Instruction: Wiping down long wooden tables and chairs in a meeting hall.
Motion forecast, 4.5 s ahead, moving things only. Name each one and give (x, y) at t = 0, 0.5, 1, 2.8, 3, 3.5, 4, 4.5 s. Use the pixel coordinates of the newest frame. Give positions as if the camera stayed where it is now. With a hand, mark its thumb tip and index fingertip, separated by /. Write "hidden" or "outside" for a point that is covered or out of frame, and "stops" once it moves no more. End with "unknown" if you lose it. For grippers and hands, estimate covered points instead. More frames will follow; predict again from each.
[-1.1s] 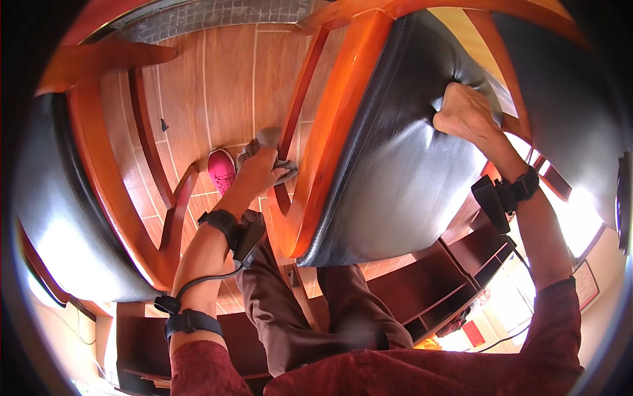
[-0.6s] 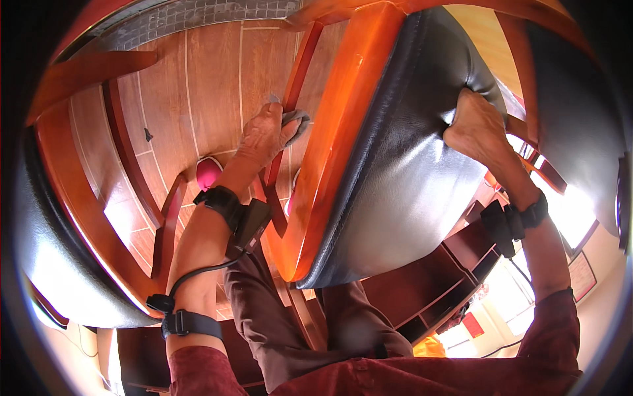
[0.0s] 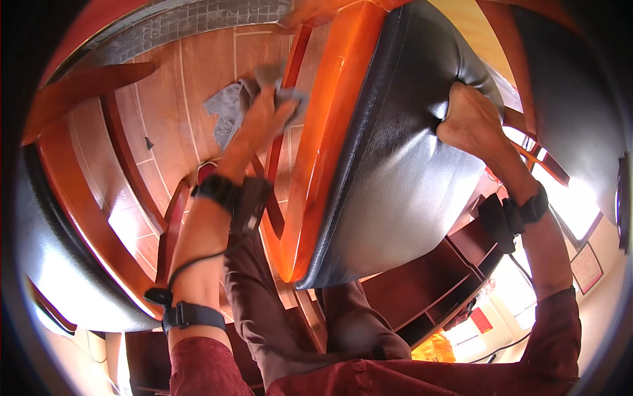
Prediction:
grey cleaning cloth: (242, 102) (235, 145) (224, 82) (154, 175) (116, 157) (138, 109) (132, 112) (141, 165)
left hand: (294, 101)/(281, 90) (268, 180)/(255, 163) (304, 41)/(289, 35) (156, 200)/(139, 210) (118, 154)/(106, 161) (96, 102)/(94, 105) (95, 121)/(91, 121) (136, 212)/(133, 215)
right hand: (458, 123)/(462, 122) (455, 124)/(457, 119) (454, 126)/(458, 117) (449, 113)/(447, 99) (452, 111)/(451, 100) (455, 118)/(456, 107) (453, 116)/(454, 106) (443, 117)/(447, 112)

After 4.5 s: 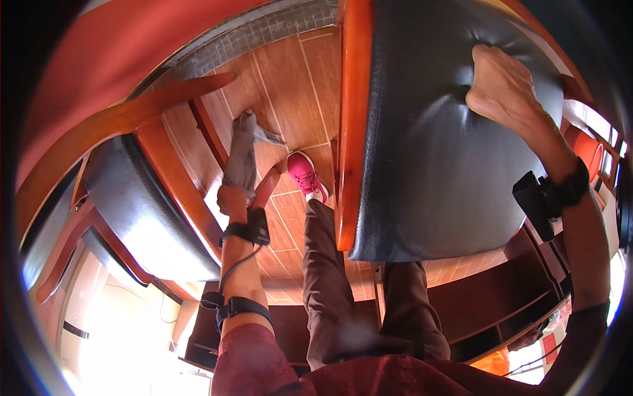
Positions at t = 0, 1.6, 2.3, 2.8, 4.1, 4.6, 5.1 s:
grey cleaning cloth: (242, 150) (279, 171) (271, 82) (277, 85) hidden (399, 387) (522, 367)
left hand: (235, 187)/(233, 189) (278, 221)/(273, 218) (235, 81)/(235, 80) (250, 89)/(249, 88) (243, 352)/(239, 337) (430, 387)/(431, 360) (549, 370)/(552, 350)
right hand: (493, 91)/(497, 86) (477, 92)/(486, 86) (513, 101)/(517, 77) unknown

